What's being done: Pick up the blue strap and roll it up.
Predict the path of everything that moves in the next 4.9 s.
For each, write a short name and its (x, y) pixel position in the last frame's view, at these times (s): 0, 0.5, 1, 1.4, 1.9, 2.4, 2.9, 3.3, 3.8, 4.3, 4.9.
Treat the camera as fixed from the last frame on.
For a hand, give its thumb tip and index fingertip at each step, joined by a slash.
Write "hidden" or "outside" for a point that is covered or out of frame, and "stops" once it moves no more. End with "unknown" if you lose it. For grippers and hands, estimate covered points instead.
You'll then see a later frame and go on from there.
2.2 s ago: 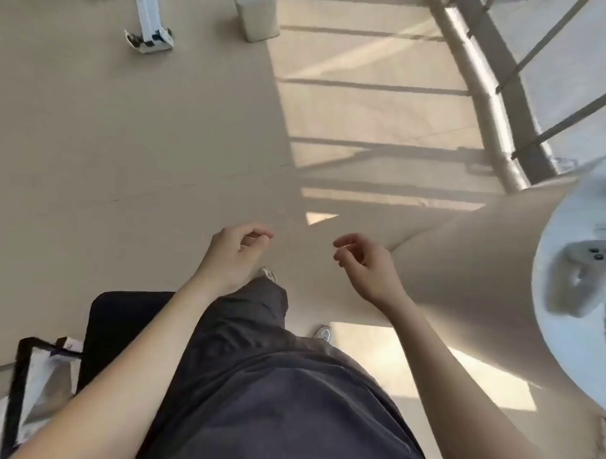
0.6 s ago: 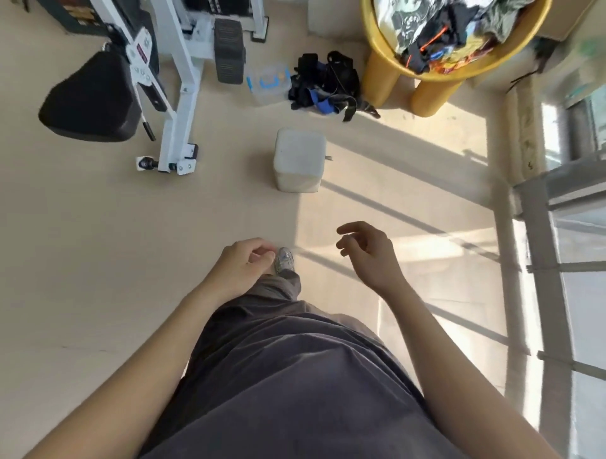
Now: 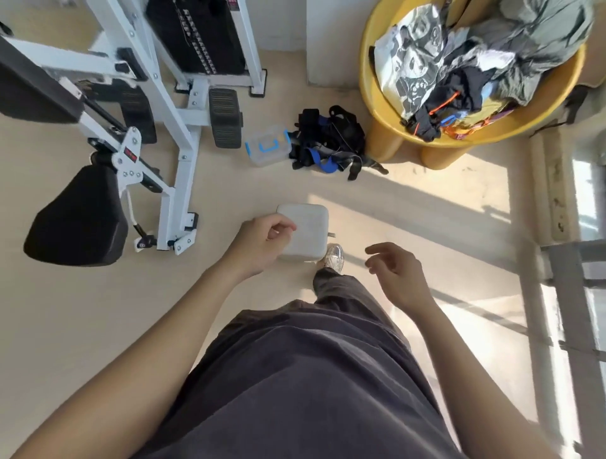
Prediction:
blue wrist strap with black tab: (324, 164) (324, 164) (324, 164) (324, 164) (324, 164) (324, 164) (324, 164) (313, 154) (315, 151) (319, 136) (312, 127)
clear plastic box with blue handle: (268, 147) (268, 147) (268, 147) (268, 147) (268, 147) (267, 141) (269, 138) (272, 127) stops
black and grey strap with white edging: hidden hidden (344, 156) (344, 156) (344, 156) (344, 156) (344, 156) (344, 156) (344, 156) (335, 155) (324, 153)
left hand: (288, 231)/(297, 231) (268, 138)/(273, 138) (270, 26)/(277, 31) (298, 75)/(303, 77) (303, 111)/(305, 111) (278, 139)/(280, 142) (278, 160)/(281, 155) (275, 156)/(280, 140) (296, 154)/(298, 153) (312, 124)/(318, 129) (301, 109)/(303, 116)
right hand: (376, 264)/(365, 256) (328, 78)/(319, 77) (332, 75)/(325, 70) (327, 81)/(323, 83) (316, 95)/(316, 98) (306, 124)/(309, 126) (304, 134)/(304, 136) (315, 156)/(316, 155) (321, 154)/(318, 151) (316, 126)/(313, 127) (320, 143)/(324, 137)

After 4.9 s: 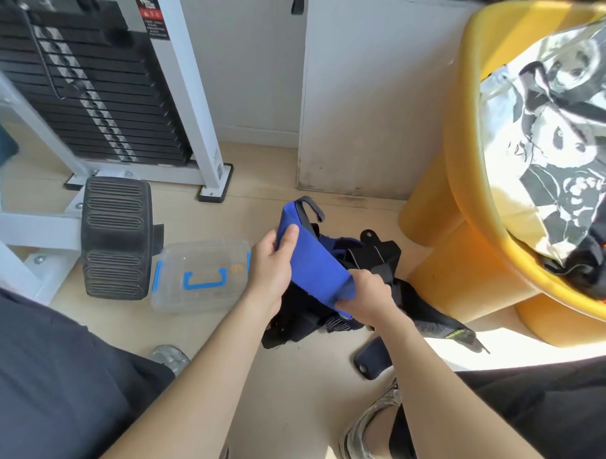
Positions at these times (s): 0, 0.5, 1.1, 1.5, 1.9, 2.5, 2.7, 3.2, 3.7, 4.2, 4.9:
blue wrist strap with black tab: (312, 262) (319, 229) (315, 239) (312, 245) (296, 246) (303, 220) (304, 219) (295, 219) (302, 220) (301, 296) (261, 348)
black and grey strap with white edging: (341, 322) (360, 296) (345, 309) (329, 298) (338, 308) (332, 304) (342, 290) (342, 294) (345, 324) (340, 308) (340, 308)
left hand: (292, 225)/(297, 241) (292, 230)/(300, 233) (309, 236)/(311, 242) (297, 237)/(306, 239) (279, 222)/(293, 220) (281, 210)/(299, 202) (279, 216)/(298, 206) (267, 214)/(282, 203) (272, 213)/(295, 216) (269, 323)/(278, 327) (265, 242)/(269, 249)
right hand: (334, 302)/(344, 288) (331, 226)/(335, 219) (323, 277)/(329, 262) (337, 278)/(343, 273) (359, 282)/(353, 292) (297, 294)/(295, 279) (317, 302)/(311, 291) (343, 289)/(335, 273) (343, 238)/(317, 266) (323, 252)/(325, 236) (270, 355)/(253, 354)

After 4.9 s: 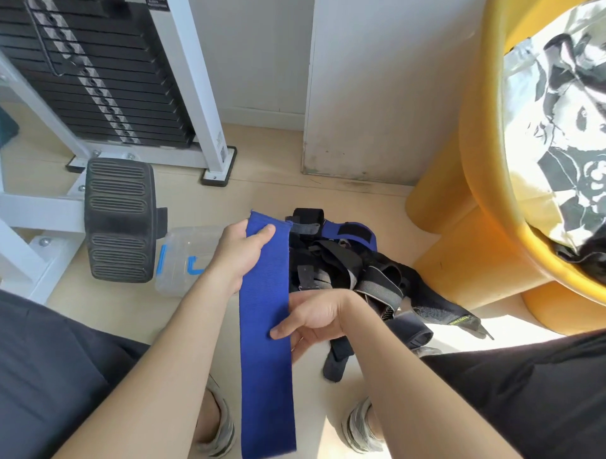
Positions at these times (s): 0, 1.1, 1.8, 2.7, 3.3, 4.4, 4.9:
blue wrist strap with black tab: (266, 331) (278, 314) (278, 313) (271, 335) (265, 338) (239, 293) (250, 301)
blue wrist strap with logo label: (348, 233) (337, 225) (332, 211) (318, 242) (308, 234) (330, 301) (318, 314)
left hand: (270, 226)/(274, 233) (286, 243)/(283, 253) (284, 244)/(274, 250) (295, 254)/(278, 232) (286, 249)/(292, 247) (256, 216)/(235, 245) (288, 219)/(254, 249)
right hand: (275, 339)/(258, 337) (357, 240)/(359, 224) (340, 235)/(347, 208) (333, 211)/(321, 214) (325, 227)/(314, 232) (292, 266)/(299, 254) (286, 280)/(290, 272)

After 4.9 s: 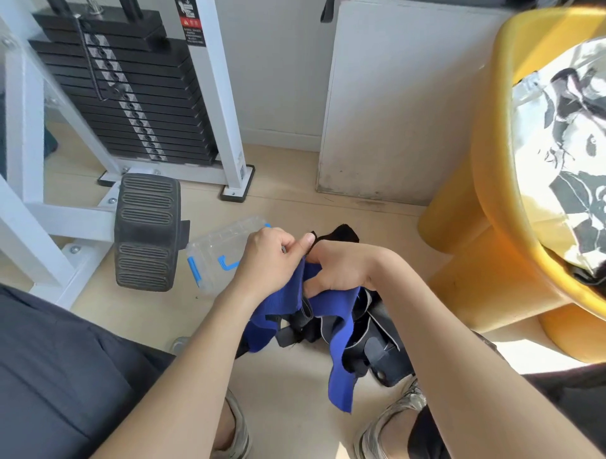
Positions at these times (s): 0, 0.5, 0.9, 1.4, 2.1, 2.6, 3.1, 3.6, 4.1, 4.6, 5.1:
blue wrist strap with black tab: (270, 310) (273, 315) (266, 310) (265, 313) (275, 334) (260, 334) (269, 307) (273, 338) (271, 336) (271, 322) (275, 338)
blue wrist strap with logo label: (339, 322) (331, 314) (332, 314) (346, 321) (350, 309) (336, 295) (345, 302) (339, 289) (334, 300) (314, 224) (315, 217)
left hand: (307, 234)/(275, 260) (310, 236)/(288, 266) (313, 274)/(276, 287) (305, 289)/(304, 282) (313, 285)/(317, 253) (284, 313)/(301, 278) (315, 323)/(306, 266) (320, 292)/(321, 284) (317, 249)/(320, 252) (293, 227)/(301, 237) (281, 274)/(268, 250)
right hand: (305, 291)/(309, 283) (300, 292)/(300, 289) (303, 299)/(305, 291) (306, 293)/(311, 293) (294, 234)/(313, 261) (294, 218)/(322, 240) (311, 211)/(318, 235) (285, 213)/(316, 239) (333, 288)/(298, 275) (334, 255)/(338, 265) (369, 171)/(342, 175)

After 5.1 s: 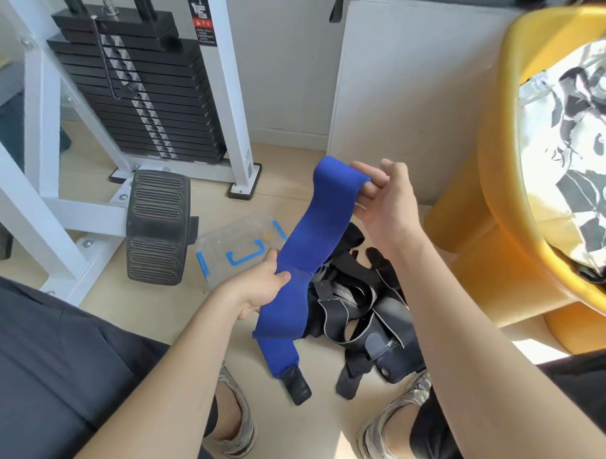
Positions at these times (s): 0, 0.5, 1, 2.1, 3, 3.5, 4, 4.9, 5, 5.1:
blue wrist strap with black tab: (282, 331) (287, 364) (281, 364) stops
blue wrist strap with logo label: (322, 213) (318, 229) (300, 249) (287, 261) (300, 269) (302, 262) (300, 265) (303, 258) stops
left hand: (289, 268)/(276, 246) (293, 309)/(297, 302) (267, 312)/(276, 306) (278, 206)/(289, 195) (290, 209)/(294, 220) (276, 202)/(286, 209) (280, 206)/(296, 221) (288, 203)/(286, 219) (290, 202)/(289, 220) (288, 198)/(298, 223)
right hand: (376, 168)/(350, 172) (335, 198)/(350, 160) (310, 230)/(315, 208) (295, 198)/(288, 205) (304, 219)/(296, 213) (308, 216)/(301, 218) (306, 223)/(301, 212) (307, 205)/(301, 208) (309, 205)/(303, 209) (309, 209)/(305, 215)

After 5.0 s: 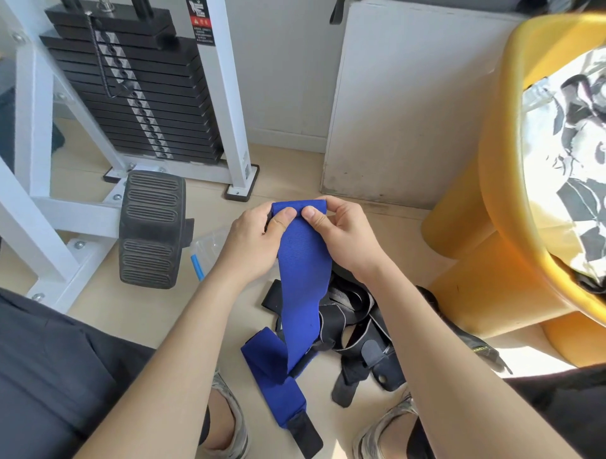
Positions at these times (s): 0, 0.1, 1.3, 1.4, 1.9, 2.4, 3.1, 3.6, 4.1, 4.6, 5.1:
blue wrist strap with black tab: (275, 377) (274, 376) (274, 375) (273, 372) (273, 374) (272, 374) (272, 376) (276, 373) (284, 373) (287, 374) (281, 368)
blue wrist strap with logo label: (303, 265) (304, 265) (295, 262) (296, 259) (297, 260) (293, 258) (289, 258) (289, 248) (296, 246) (300, 243) (299, 239)
left hand: (287, 207)/(286, 225) (286, 203)/(296, 229) (294, 227)/(291, 211) (292, 219)/(297, 220) (291, 213)/(290, 219) (294, 236)/(290, 221) (294, 241)/(287, 223) (289, 229)/(289, 218) (294, 229)/(301, 210) (286, 209)/(300, 212) (283, 219)/(300, 215)
right hand: (307, 210)/(301, 214) (307, 215)/(303, 220) (306, 219)/(299, 219) (305, 218)/(303, 210) (305, 217)/(302, 215) (303, 203)/(292, 225) (297, 202)/(283, 230) (289, 220)/(292, 204) (305, 194)/(303, 187) (295, 207)/(312, 219) (305, 204)/(300, 221)

